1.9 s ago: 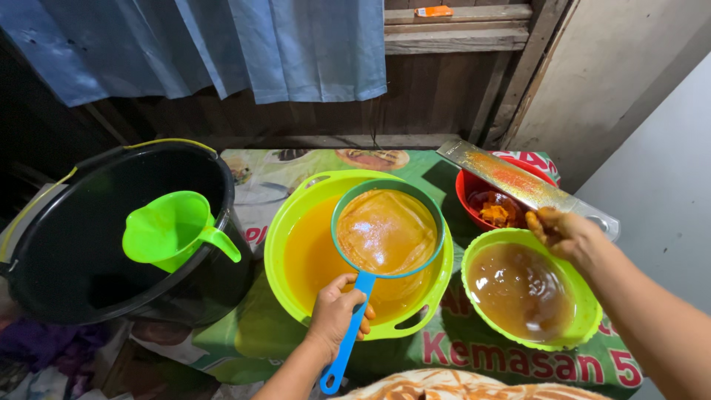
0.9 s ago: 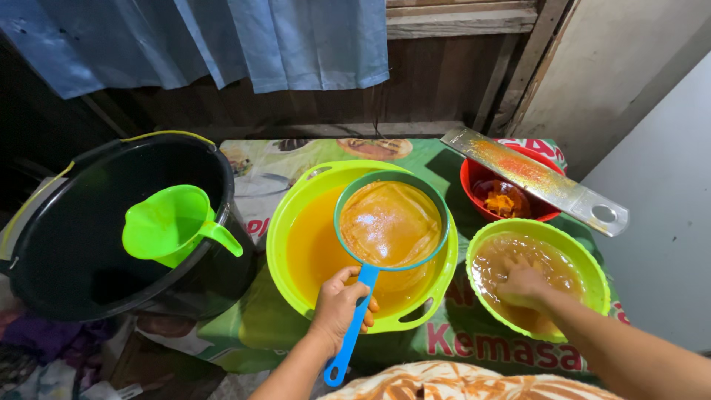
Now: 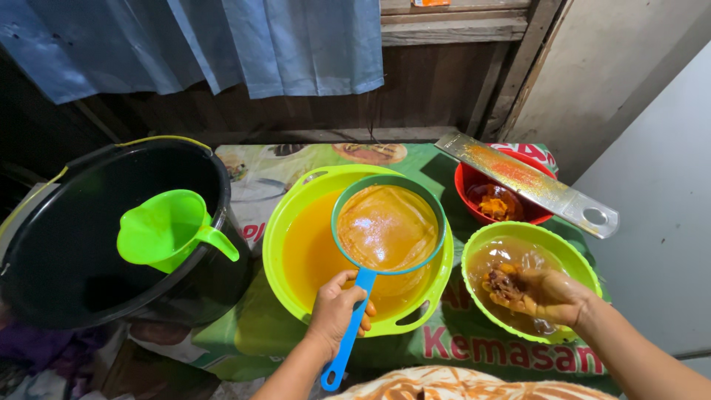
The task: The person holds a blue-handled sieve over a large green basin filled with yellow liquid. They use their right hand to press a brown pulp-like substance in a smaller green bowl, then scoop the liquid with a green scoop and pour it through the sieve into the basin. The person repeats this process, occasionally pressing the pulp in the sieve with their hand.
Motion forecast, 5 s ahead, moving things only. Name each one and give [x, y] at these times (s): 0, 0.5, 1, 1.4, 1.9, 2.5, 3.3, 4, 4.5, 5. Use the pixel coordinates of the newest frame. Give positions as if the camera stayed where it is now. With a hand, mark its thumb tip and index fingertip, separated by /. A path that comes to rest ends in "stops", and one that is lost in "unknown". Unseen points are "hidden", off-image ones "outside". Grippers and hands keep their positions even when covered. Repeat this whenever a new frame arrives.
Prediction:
right hand: [518, 272]/[500, 272] [522, 275]/[507, 264] [509, 279]/[499, 270] [510, 275]/[498, 268] [504, 283]/[491, 276] [500, 300]/[494, 291] [529, 198]/[526, 189] [490, 289]/[492, 273] [508, 316]/[504, 315] [524, 274]/[504, 275]

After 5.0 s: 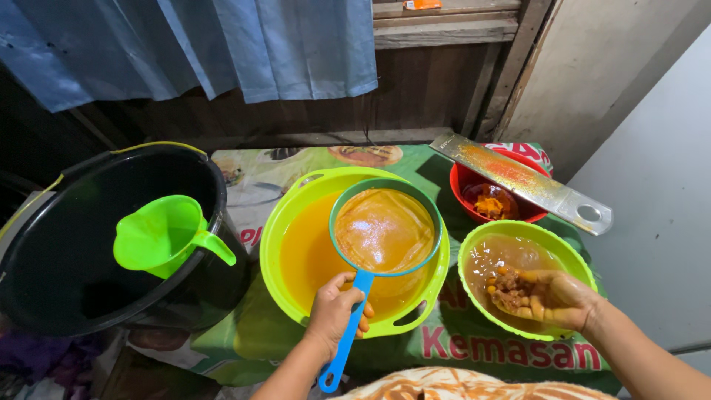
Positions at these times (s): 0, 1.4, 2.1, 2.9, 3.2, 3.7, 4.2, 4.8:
right hand: [521, 272]/[501, 275] [509, 282]/[504, 280] [518, 289]/[515, 276] [534, 200]/[529, 198] [536, 220]/[527, 212] [495, 285]/[498, 254] [498, 314]/[486, 302] [521, 265]/[512, 270]

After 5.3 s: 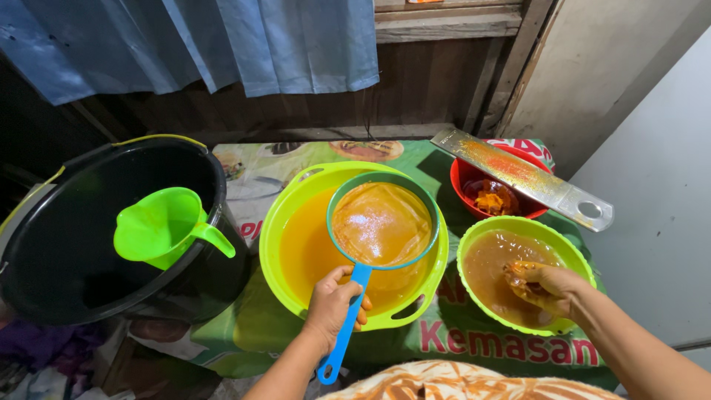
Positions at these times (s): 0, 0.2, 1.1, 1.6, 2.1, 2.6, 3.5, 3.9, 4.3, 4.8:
right hand: [522, 273]/[515, 268] [518, 270]/[514, 268] [521, 247]/[515, 246] [517, 241]/[514, 235] [492, 301]/[490, 274] [513, 272]/[505, 270] [513, 275]/[513, 266] [519, 276]/[511, 267] [532, 208]/[526, 207] [535, 172]/[526, 167]

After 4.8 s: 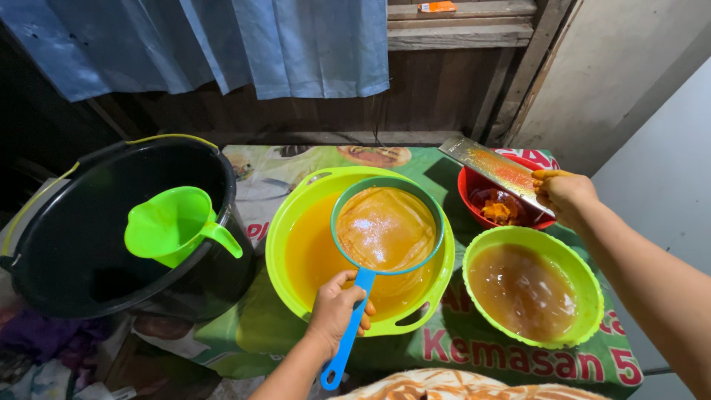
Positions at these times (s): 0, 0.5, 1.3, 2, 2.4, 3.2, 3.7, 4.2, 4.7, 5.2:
right hand: [543, 184]/[534, 178] [495, 272]/[494, 257] [500, 312]/[494, 311] [514, 282]/[506, 276] [512, 287]/[508, 282] [521, 271]/[518, 264] [541, 188]/[535, 196] [502, 246]/[503, 232] [497, 305]/[496, 291] [505, 286]/[498, 289]

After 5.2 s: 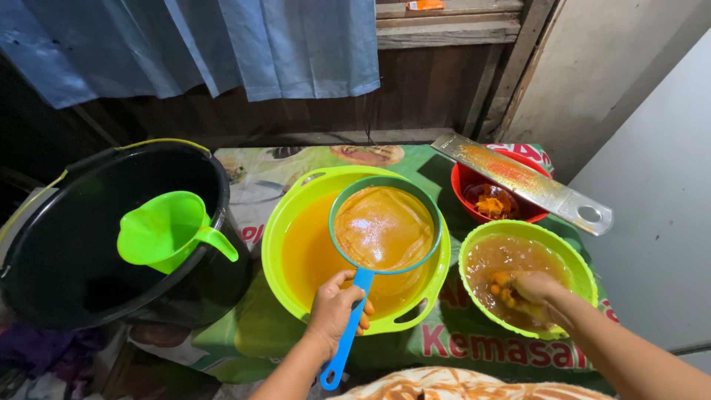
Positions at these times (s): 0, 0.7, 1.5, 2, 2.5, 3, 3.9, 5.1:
handful of brown pulp: [507, 292] [516, 267] hidden hidden hidden [513, 278] hidden [500, 283]
right hand: [500, 279]/[493, 282] [513, 252]/[507, 246] [521, 271]/[521, 264] [514, 253]/[515, 245] [497, 295]/[484, 285] [511, 263]/[502, 259] [531, 208]/[523, 201] [509, 265]/[493, 269]

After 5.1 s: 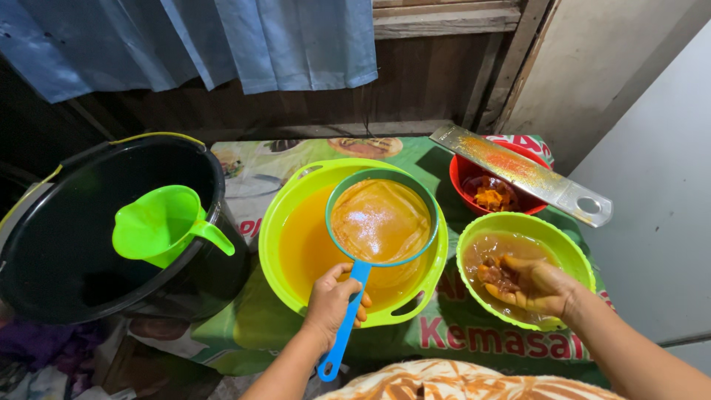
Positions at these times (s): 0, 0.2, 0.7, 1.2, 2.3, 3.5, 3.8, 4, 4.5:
blue-handled sieve: [382, 221] [382, 222] [381, 221] [380, 222] [368, 223] [347, 244] [342, 244] [342, 245] [342, 239]
green plastic scoop: [161, 226] [161, 226] [161, 226] [161, 226] [161, 226] [161, 226] [161, 226] [161, 226] [163, 202]
left hand: [358, 284]/[361, 271] [358, 284]/[361, 272] [357, 284]/[360, 271] [358, 285]/[360, 272] [347, 285]/[352, 271] [308, 301]/[320, 284] [306, 298]/[317, 281] stops
right hand: [507, 258]/[492, 262] [507, 254]/[496, 259] [506, 270]/[504, 265] [517, 284]/[512, 277] [499, 231]/[481, 213] [459, 235]/[455, 224] [390, 198]/[391, 191] [226, 241]/[223, 187] [228, 214]/[213, 195]

